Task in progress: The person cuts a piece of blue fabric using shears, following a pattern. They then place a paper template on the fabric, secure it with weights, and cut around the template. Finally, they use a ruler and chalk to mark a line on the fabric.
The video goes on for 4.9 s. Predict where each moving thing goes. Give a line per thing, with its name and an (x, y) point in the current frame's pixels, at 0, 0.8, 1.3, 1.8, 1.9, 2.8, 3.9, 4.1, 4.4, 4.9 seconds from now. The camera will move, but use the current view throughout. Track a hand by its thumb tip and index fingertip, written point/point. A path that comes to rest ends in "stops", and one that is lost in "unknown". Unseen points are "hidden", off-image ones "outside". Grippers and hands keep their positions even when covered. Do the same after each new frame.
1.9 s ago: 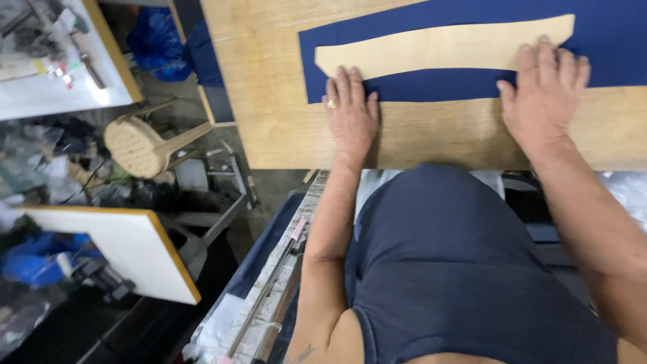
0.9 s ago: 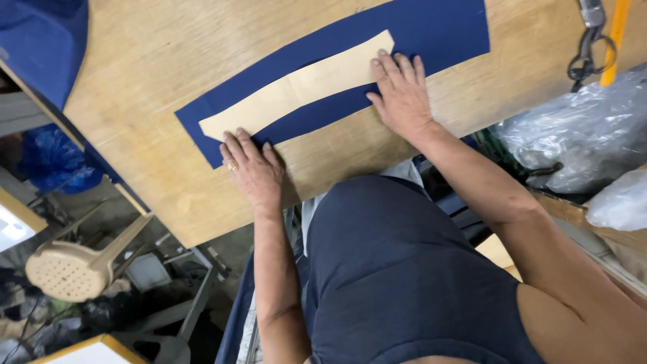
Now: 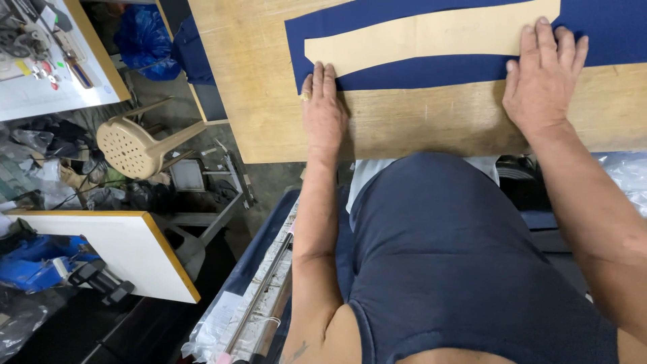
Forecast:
left hand: (333, 96)/(328, 64) (321, 94)/(326, 66) (322, 94)/(326, 66) (353, 89)/(351, 64) (397, 83)/(396, 55) (441, 74)/(430, 41) (432, 77)/(425, 43) (433, 76)/(425, 41) (434, 78)/(428, 46) (392, 80)/(379, 52)
right hand: (509, 63)/(527, 28) (531, 51)/(536, 22) (528, 51)/(535, 21) (529, 50)/(538, 21) (531, 50)/(537, 20) outside (501, 25)/outside outside unknown

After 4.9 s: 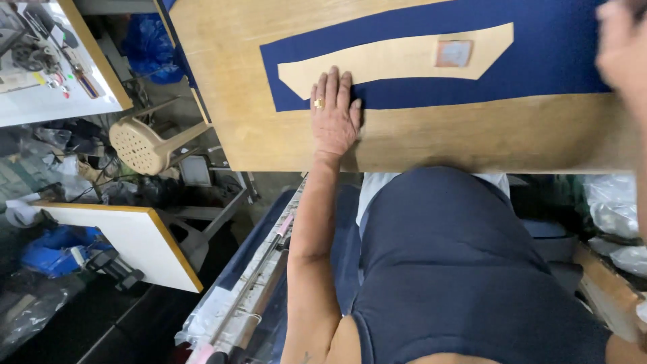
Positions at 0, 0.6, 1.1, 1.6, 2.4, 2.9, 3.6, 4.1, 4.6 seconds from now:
metal padlock weight: hidden (305, 76) (318, 72) stops
large metal shears: outside outside outside outside (499, 115) (390, 156) (435, 136) stops
left hand: (358, 99)/(346, 72) (299, 102)/(292, 81) (305, 110)/(294, 89) (418, 155)/(420, 135) (467, 177)/(470, 169) (365, 198)/(356, 189) (419, 176)/(413, 172) (420, 177)/(417, 172) (419, 176)/(425, 168)
right hand: (574, 17)/(600, 7) (313, 89)/(303, 65) (365, 95)/(372, 69) outside (490, 128)/(500, 108) unknown

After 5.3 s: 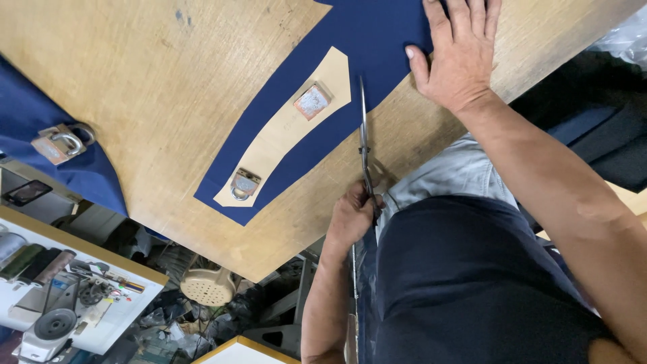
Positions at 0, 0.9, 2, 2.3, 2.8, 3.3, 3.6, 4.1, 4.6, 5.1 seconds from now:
large metal shears: (364, 151) (363, 130) (367, 127) (387, 114) (423, 89) (433, 81) (419, 75) (401, 61) (429, 88) (358, 227)
left hand: (374, 200)/(381, 182) (379, 182)/(383, 162) (383, 181)/(375, 175) (421, 161)/(413, 162) (481, 122)/(484, 118) (492, 111)/(489, 92) (476, 109)/(473, 84) (455, 98)/(453, 69) (468, 148)/(460, 149) (401, 243)/(402, 247)
right hand: (407, 47)/outside (408, 41)/outside (422, 33)/outside outside outside outside outside outside outside (436, 16)/outside

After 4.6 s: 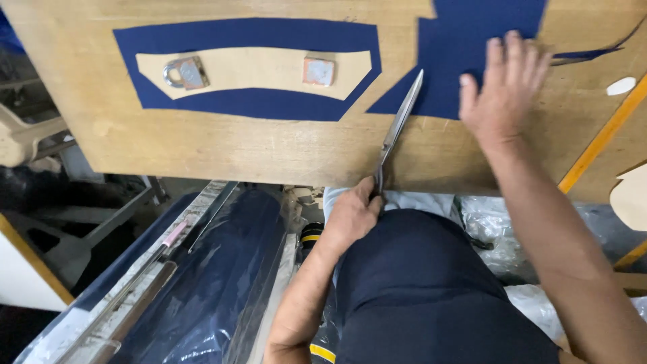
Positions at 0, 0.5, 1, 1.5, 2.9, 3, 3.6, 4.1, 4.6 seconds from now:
large metal shears: (389, 142) (251, 194) (196, 173) (193, 168) (213, 143) (217, 144) (212, 135) (196, 128) (182, 114)
large blue fabric offcut: (467, 56) (473, 92) (368, 91) stops
left hand: (378, 199)/(373, 195) (274, 230)/(272, 234) (213, 214)/(206, 212) (212, 206)/(212, 211) (239, 177)/(240, 166) (241, 175)/(243, 164) (237, 166)/(240, 154) (222, 162)/(225, 149) (211, 150)/(215, 140)
right hand: (463, 74)/(494, 40) (435, 105)/(449, 77) (215, 129)/(206, 96) (165, 85)/(143, 59) (163, 93)/(134, 60) (166, 94)/(136, 59) (166, 91)/(136, 59) (165, 91)/(137, 59) (160, 87)/(135, 60)

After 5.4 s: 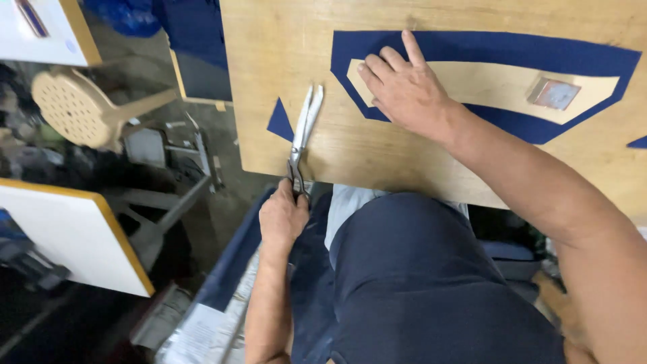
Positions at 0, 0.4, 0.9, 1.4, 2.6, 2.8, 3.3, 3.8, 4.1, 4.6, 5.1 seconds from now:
large metal shears: (297, 152) (313, 130) (325, 133) (330, 114) (280, 32) (285, 29) (284, 31) (299, 38) (303, 43) (326, 52) (344, 55)
left hand: (301, 197)/(291, 195) (302, 179)/(303, 175) (315, 178)/(330, 168) (327, 162)/(336, 155) (225, 40)/(238, 42) (220, 30)/(229, 49) (229, 35)/(246, 49) (253, 57)/(264, 54) (257, 59)/(267, 58) (285, 76)/(295, 71) (303, 79)/(307, 79)
right hand: (377, 103)/(361, 66) (375, 100)/(361, 67) (378, 101)/(362, 66) (376, 93)/(360, 64) (370, 116)/(361, 69) (369, 109)/(361, 71) (363, 108)/(361, 71) (362, 105)/(360, 82) (371, 104)/(374, 87) (368, 108)/(371, 90) (454, 116)/(467, 92)

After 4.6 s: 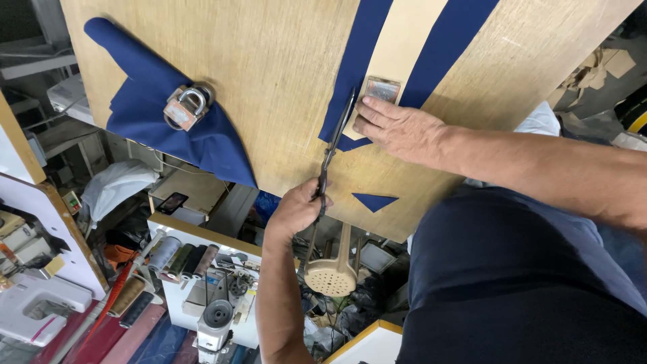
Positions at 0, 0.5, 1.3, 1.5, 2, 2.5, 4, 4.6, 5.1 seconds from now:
large metal shears: (330, 152) (336, 141) (343, 120) (344, 113) (350, 92) (354, 75) outside outside outside
left hand: (330, 197)/(334, 181) (335, 188)/(341, 178) (343, 172)/(351, 157) (339, 161)/(353, 146) (347, 147)/(352, 136) (358, 128)/(356, 120) (369, 51)/(375, 53) (393, 36)/(390, 41) outside/(421, 3)
right hand: (391, 133)/(375, 125) (435, 55)/(410, 42) (445, 35)/outside (453, 37)/(414, 0) (458, 39)/outside (443, 27)/outside outside outside outside

